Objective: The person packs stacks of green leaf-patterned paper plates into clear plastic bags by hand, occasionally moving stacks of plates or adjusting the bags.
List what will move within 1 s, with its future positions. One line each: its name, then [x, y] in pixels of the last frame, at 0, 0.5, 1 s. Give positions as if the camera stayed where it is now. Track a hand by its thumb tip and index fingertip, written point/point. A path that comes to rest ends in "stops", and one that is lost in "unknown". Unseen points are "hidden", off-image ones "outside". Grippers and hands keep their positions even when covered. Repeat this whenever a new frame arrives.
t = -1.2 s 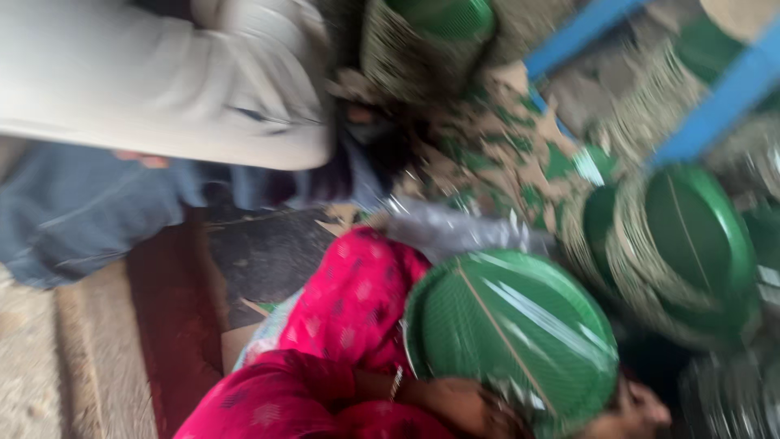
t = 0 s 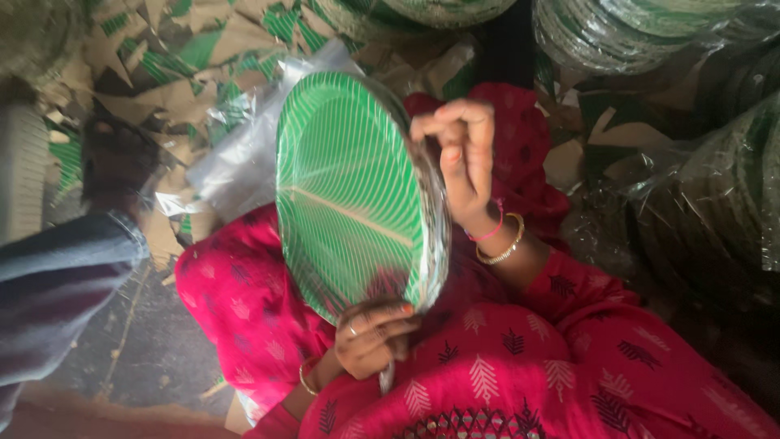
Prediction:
stack of green paper plates in a clear plastic bag: [361, 198] [411, 206] [379, 232]
left hand: [418, 339]/[400, 333] [384, 320]/[382, 307] [258, 261]/[283, 258]
right hand: [448, 148]/[444, 110] [515, 122]/[502, 122] [455, 188]/[450, 170]

